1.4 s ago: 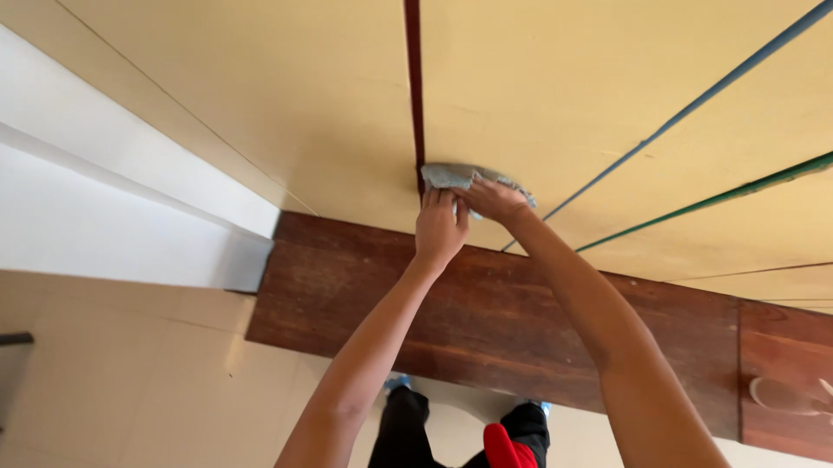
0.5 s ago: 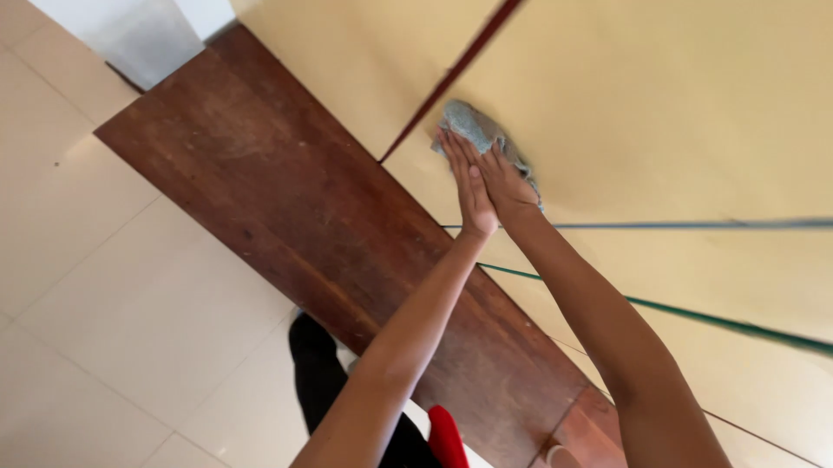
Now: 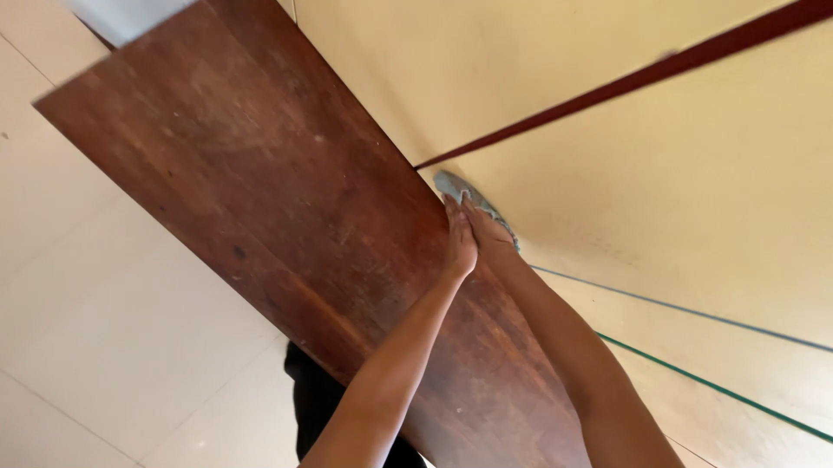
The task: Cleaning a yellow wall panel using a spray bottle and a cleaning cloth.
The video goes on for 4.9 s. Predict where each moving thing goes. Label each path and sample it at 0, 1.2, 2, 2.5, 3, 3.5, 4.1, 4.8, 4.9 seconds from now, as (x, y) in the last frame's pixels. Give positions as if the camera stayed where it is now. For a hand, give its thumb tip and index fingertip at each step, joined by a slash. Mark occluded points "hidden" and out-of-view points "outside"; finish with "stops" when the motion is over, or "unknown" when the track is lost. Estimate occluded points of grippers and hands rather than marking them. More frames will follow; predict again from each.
blue-grey cleaning cloth: (474, 202) (480, 180) (469, 235) (496, 217) (459, 265) (474, 299) (563, 362) (498, 361) (501, 369)
left hand: (463, 216)/(453, 198) (469, 196)/(448, 163) (475, 251)/(462, 235) (493, 237)/(463, 202) (458, 276)/(450, 257) (479, 314)/(470, 291) (556, 389)/(528, 343) (495, 372)/(488, 349) (500, 379)/(491, 355)
right hand: (472, 229)/(460, 210) (480, 195)/(461, 163) (474, 250)/(464, 235) (493, 235)/(470, 207) (462, 288)/(448, 268) (479, 328)/(469, 309) (548, 363)/(536, 344) (503, 376)/(493, 357) (505, 383)/(495, 363)

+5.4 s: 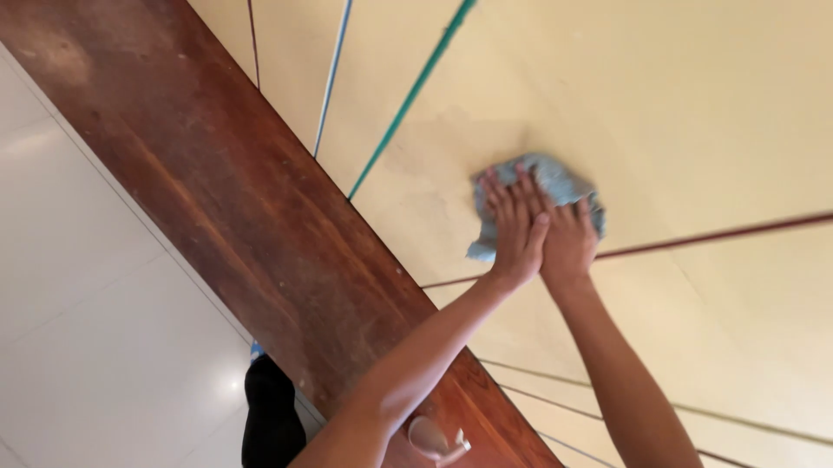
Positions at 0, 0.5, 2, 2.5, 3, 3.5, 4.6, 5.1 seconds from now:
blue-grey cleaning cloth: (536, 195) (518, 240) (781, 346) (617, 366) (679, 373) outside outside outside
left hand: (545, 210)/(517, 171) (512, 254)/(496, 218) (773, 391)/(788, 319) (605, 414)/(626, 361) (678, 419)/(694, 370) outside outside outside
right hand: (534, 216)/(524, 181) (517, 260)/(503, 237) (728, 351)/(806, 334) (575, 363)/(628, 354) (640, 381)/(705, 383) outside outside outside

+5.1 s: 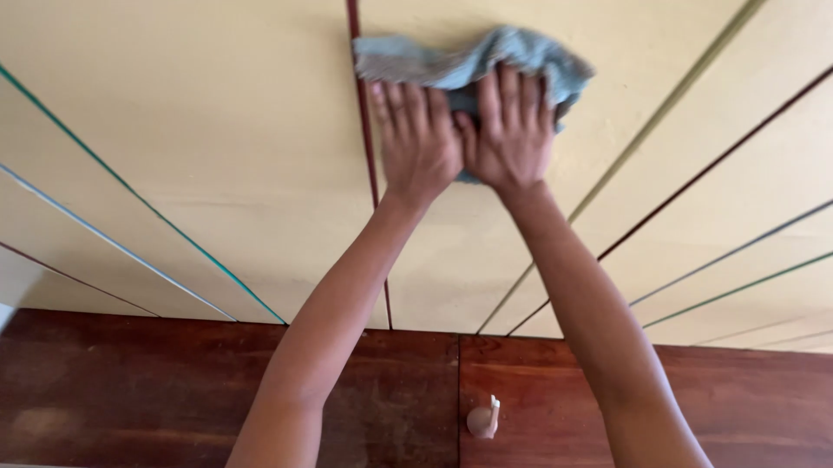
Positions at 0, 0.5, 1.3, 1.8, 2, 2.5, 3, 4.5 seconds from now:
blue-grey cleaning cloth: (471, 85) (523, 176) (435, 242) (432, 207) (456, 191) (480, 230) (481, 261) (465, 287)
left hand: (459, 111)/(431, 77) (502, 192)/(494, 176) (431, 251)/(421, 238) (396, 213)/(390, 201) (424, 202)/(424, 185) (462, 230)/(481, 216) (484, 263)/(502, 258) (456, 296)/(481, 290)
right hand: (459, 110)/(492, 66) (506, 188)/(548, 170) (427, 241)/(438, 241) (412, 221)/(453, 217) (455, 200)/(489, 202) (468, 244)/(486, 237) (463, 273)/(479, 270) (443, 289)/(460, 290)

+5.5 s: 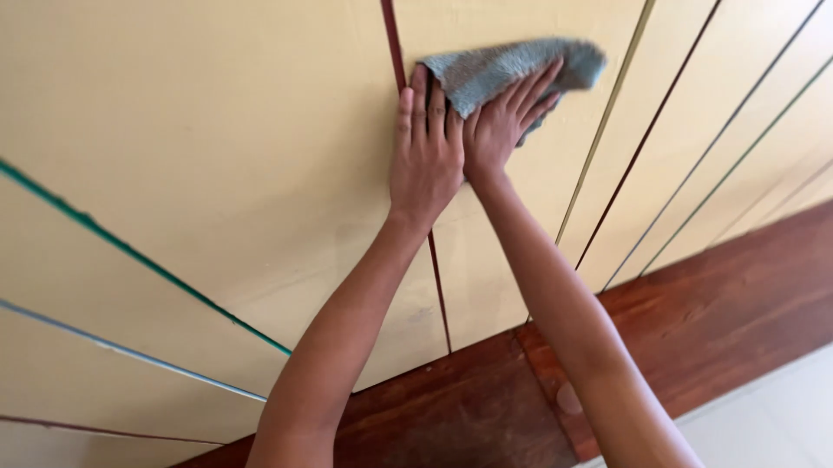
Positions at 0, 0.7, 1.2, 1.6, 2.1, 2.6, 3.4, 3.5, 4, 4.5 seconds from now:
blue-grey cleaning cloth: (508, 78) (455, 260) (487, 355) (458, 343) (468, 335) (570, 292) (754, 248) (763, 229) outside outside
pink spray bottle: (569, 398) (569, 398) (514, 348) (485, 322) (486, 302) (572, 255) outside outside outside outside
left hand: (461, 124)/(455, 92) (463, 276)/(462, 271) (480, 360)/(487, 353) (478, 345)/(478, 338) (457, 322)/(460, 315) (508, 253)/(519, 246) outside outside outside outside
right hand: (474, 99)/(525, 65) (465, 265)/(460, 255) (492, 352)/(485, 336) (484, 338)/(498, 312) (492, 277)/(499, 287) (572, 219)/(575, 166) outside outside outside outside

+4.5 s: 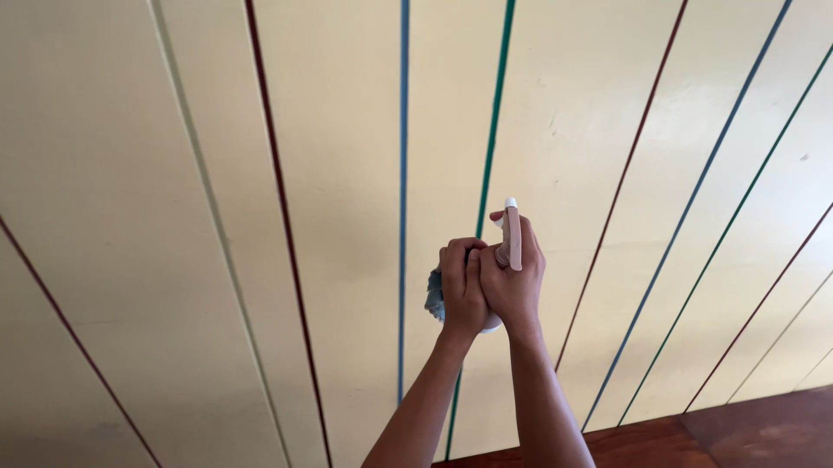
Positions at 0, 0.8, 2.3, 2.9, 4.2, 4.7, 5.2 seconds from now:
blue-grey cleaning cloth: (437, 294) (440, 342) hidden (418, 449) (645, 412) (725, 411) (816, 389)
pink spray bottle: (504, 263) (511, 315) (518, 376) (453, 413) (690, 407) (767, 399) outside
left hand: (473, 247)/(487, 249) (463, 308)/(473, 305) (491, 376)/(492, 375) (446, 402)/(434, 412) (687, 388)/(668, 405) (751, 377)/(736, 398) outside
right hand: (488, 255)/(489, 217) (480, 311)/(475, 275) (499, 381)/(498, 359) (444, 413)/(447, 410) (656, 411)/(657, 396) (729, 394)/(729, 380) (820, 392)/(822, 382)

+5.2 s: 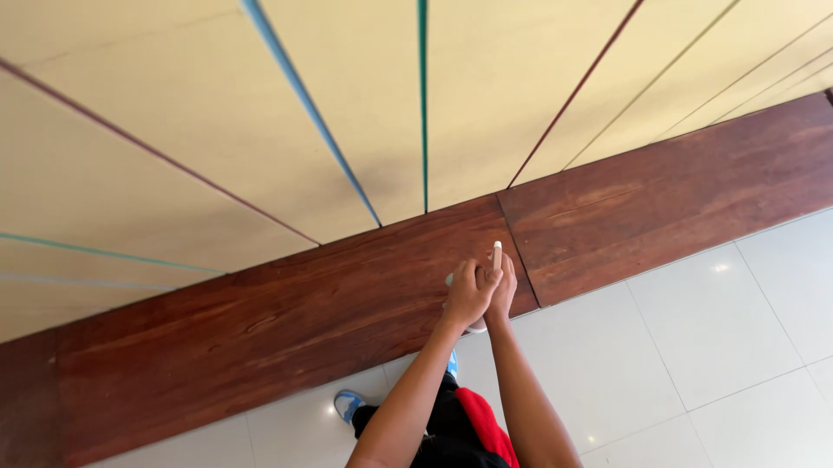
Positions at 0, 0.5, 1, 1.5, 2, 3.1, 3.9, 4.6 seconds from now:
blue-grey cleaning cloth: (450, 281) (416, 257) (298, 259) (360, 199) (448, 189) (53, 138) (82, 178) (418, 245)
pink spray bottle: (488, 287) (459, 261) (354, 244) (423, 202) (475, 197) (183, 108) (182, 172) (466, 244)
left hand: (491, 270)/(479, 278) (466, 247)/(456, 244) (350, 220)/(333, 221) (428, 192)/(412, 188) (490, 178)/(473, 175) (140, 96)/(132, 88) (126, 160)/(143, 146) (486, 219)/(474, 228)
right hand: (478, 269)/(487, 257) (450, 245)/(453, 227) (344, 225)/(343, 204) (416, 189)/(424, 156) (469, 173)/(473, 167) (189, 81)/(161, 16) (196, 136)/(181, 91) (455, 221)/(462, 201)

